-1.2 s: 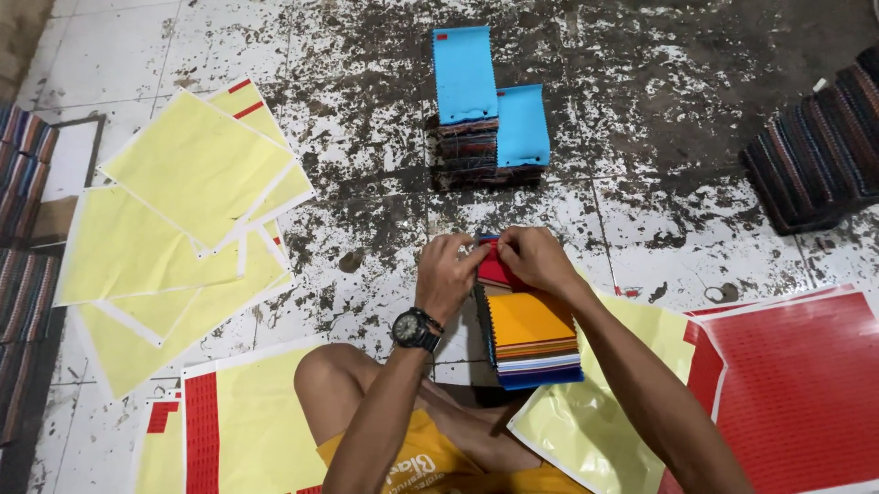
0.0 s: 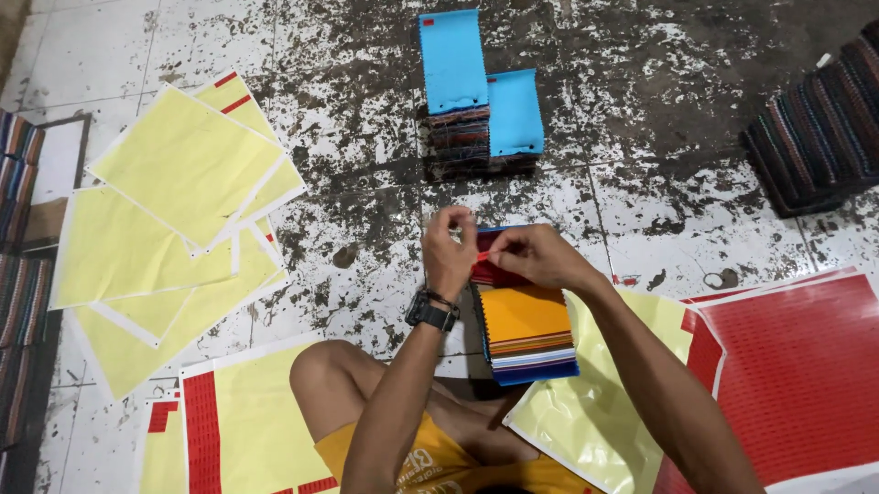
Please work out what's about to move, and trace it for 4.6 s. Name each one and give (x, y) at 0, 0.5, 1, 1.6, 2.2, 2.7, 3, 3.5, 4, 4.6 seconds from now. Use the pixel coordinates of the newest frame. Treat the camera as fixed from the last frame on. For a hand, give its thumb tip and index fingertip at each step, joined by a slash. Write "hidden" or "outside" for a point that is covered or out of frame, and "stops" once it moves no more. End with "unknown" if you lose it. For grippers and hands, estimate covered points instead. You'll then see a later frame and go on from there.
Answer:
small red sticker: (483, 255) (484, 239) (489, 237) hidden hidden hidden hidden hidden hidden hidden
small red sticker: hidden hidden hidden (467, 267) (486, 242) hidden hidden hidden hidden hidden
left hand: (465, 214)/(468, 212) (458, 245)/(467, 236) (462, 244)/(482, 237) (467, 217)/(476, 213) (443, 230)/(446, 218) (460, 241)/(481, 237) (461, 243)/(480, 238) (471, 238)/(490, 241) (458, 227)/(478, 223) (485, 238)/(487, 241)
right hand: (496, 264)/(492, 259) (497, 249)/(493, 244) (505, 236)/(499, 220) (492, 276)/(486, 271) (496, 251)/(494, 248) (497, 247)/(495, 246) (510, 234)/(507, 226) (510, 283)/(510, 266) (514, 276)/(498, 241) (534, 329)/(531, 308)

